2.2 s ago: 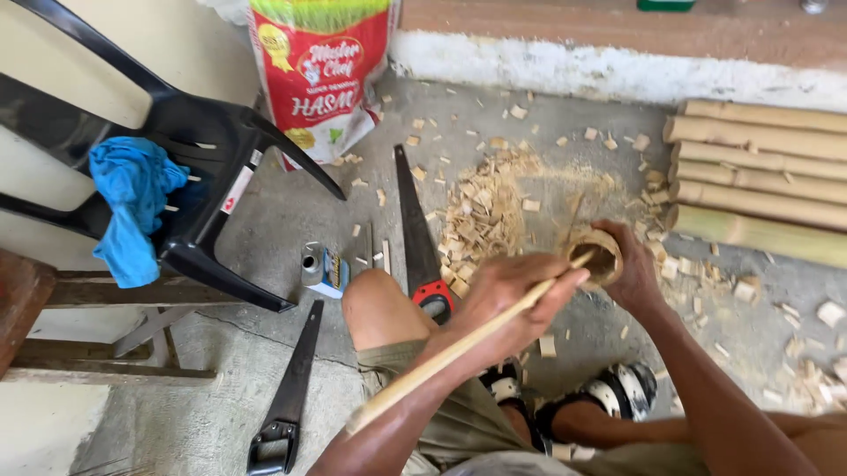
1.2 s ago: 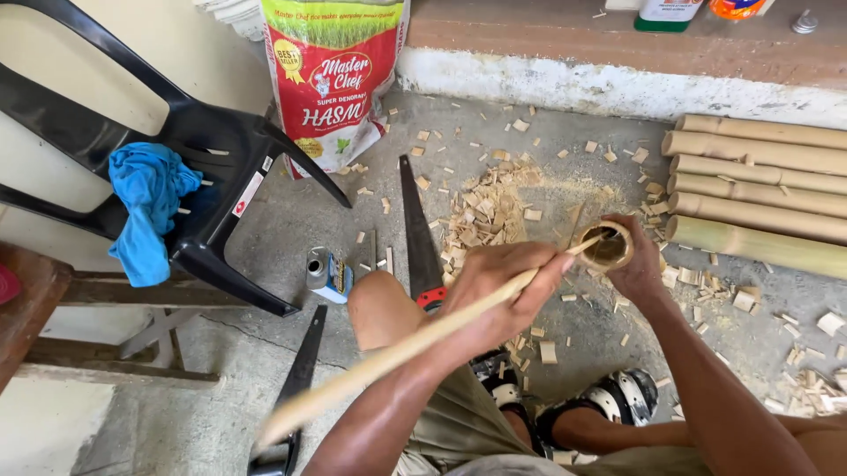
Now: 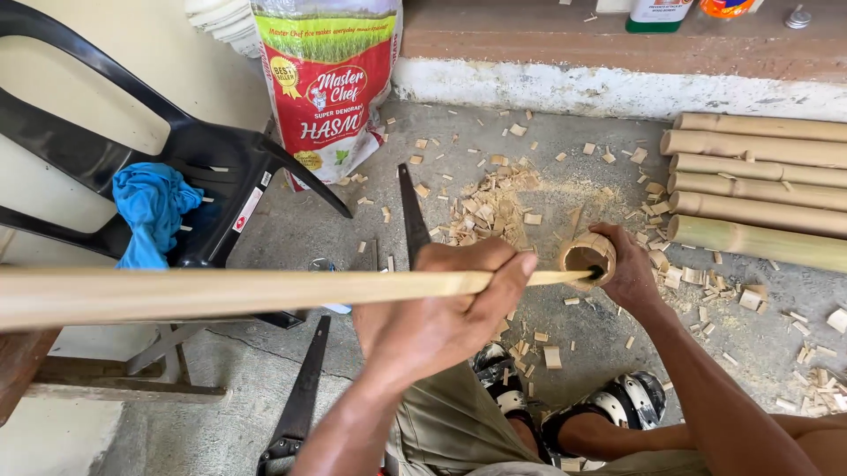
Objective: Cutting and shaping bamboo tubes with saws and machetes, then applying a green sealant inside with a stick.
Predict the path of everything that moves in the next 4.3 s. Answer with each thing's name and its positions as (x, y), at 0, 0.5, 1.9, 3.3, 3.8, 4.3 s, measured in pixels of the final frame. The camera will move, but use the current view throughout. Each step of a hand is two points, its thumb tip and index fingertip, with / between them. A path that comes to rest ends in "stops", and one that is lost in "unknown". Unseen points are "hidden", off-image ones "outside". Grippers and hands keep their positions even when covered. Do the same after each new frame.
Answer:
long bamboo stick with green swab tip: (457, 283) (498, 314) (503, 239) (206, 287) (192, 294) (190, 324)
bamboo tube with notched end: (588, 259) (589, 252) (594, 243) hidden hidden (583, 210)
left hand: (538, 269)/(515, 302) (543, 276)/(531, 289) (543, 220)/(547, 242) (230, 274)/(236, 291) (216, 285)/(221, 290) (205, 303)/(214, 308)

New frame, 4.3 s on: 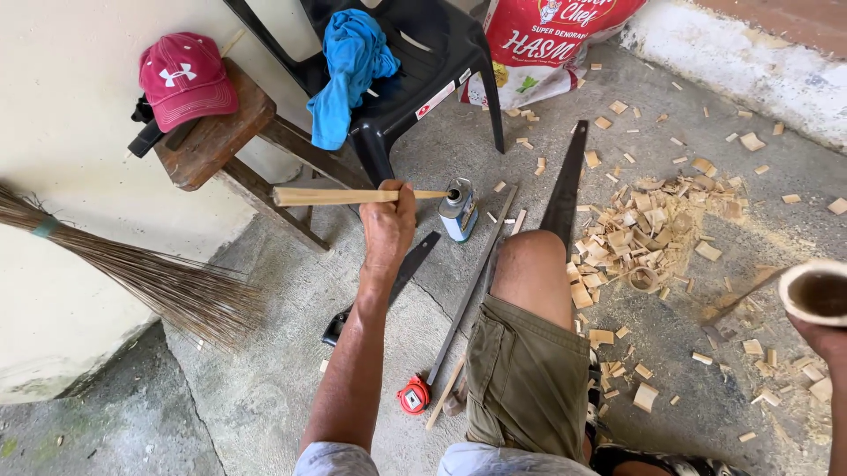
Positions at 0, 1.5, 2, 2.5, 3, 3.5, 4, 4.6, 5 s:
long bamboo stick with green swab tip: (386, 196) (636, 297) (785, 381) (814, 423) (772, 378) (787, 394) (792, 408) (762, 366) (749, 370)
bamboo tube with notched end: (821, 296) (822, 315) outside outside outside outside outside outside outside
left hand: (406, 184)/(409, 192) (679, 308)/(682, 296) (824, 386)/(828, 380) (844, 411)/outside (829, 388)/(810, 404) (810, 388)/(805, 402) (819, 393)/(809, 399) (778, 374)/(764, 389) (780, 364)/(778, 376)
right hand: (838, 302)/(819, 288) outside/(839, 303) outside outside outside outside outside outside outside

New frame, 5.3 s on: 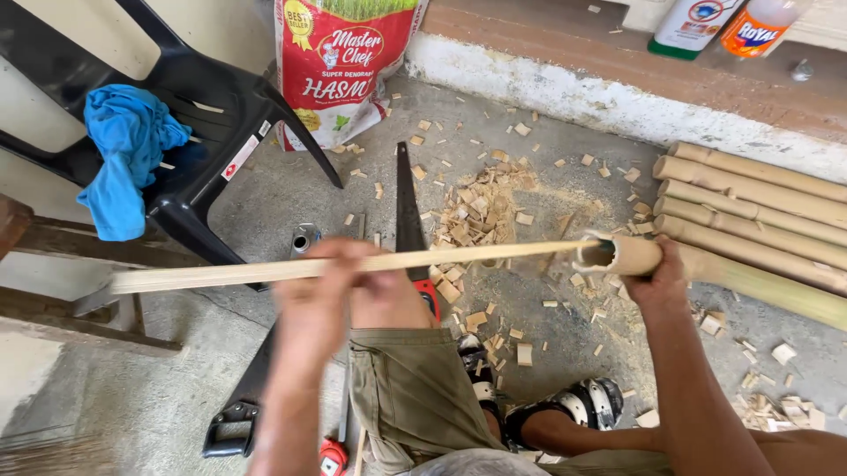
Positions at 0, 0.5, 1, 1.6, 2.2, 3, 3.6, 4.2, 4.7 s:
long bamboo stick with green swab tip: (390, 262) (181, 327) (193, 307) (241, 248) (201, 285) (193, 319) (281, 295) (392, 294) (409, 307)
bamboo tube with notched end: (648, 258) (607, 240) (590, 242) (595, 243) (587, 238) (588, 231) (643, 255) (675, 267) (674, 267)
left hand: (353, 254)/(373, 254) (192, 295)/(197, 295) (204, 291)/(208, 289) (253, 246)/(252, 244) (216, 274)/(219, 275) (206, 304)/(214, 301) (249, 312)/(250, 311) (404, 283)/(403, 278) (423, 294)/(422, 293)
right hand: (660, 233)/(647, 234) (623, 252)/(619, 249) (609, 257)/(606, 251) (622, 247)/(610, 237) (616, 248)/(603, 239) (627, 234)/(605, 236) (641, 228)/(625, 242) (664, 232)/(643, 248) (665, 233)/(646, 245)

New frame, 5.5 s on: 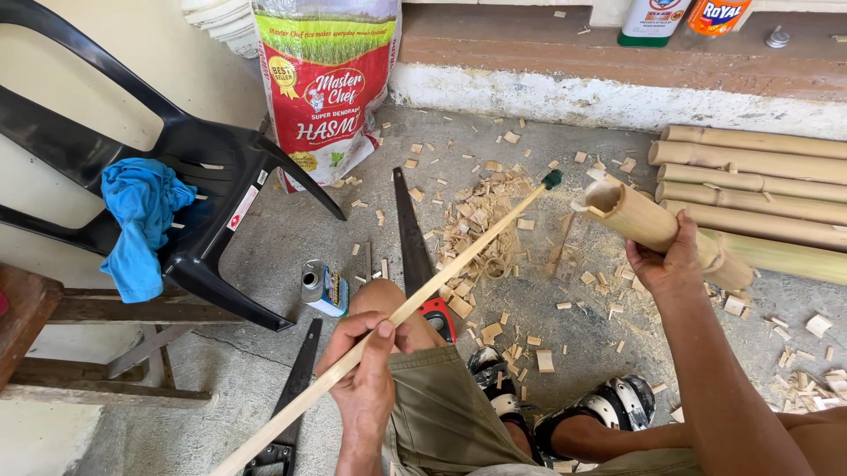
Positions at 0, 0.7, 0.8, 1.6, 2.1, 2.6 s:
long bamboo stick with green swab tip: (404, 311) (422, 317) (421, 317) (412, 312) (426, 287) (406, 288)
left hand: (386, 323)/(385, 320) (404, 322)/(405, 317) (399, 325)/(401, 321) (380, 324)/(382, 316) (400, 295)/(402, 291) (383, 297)/(386, 292)

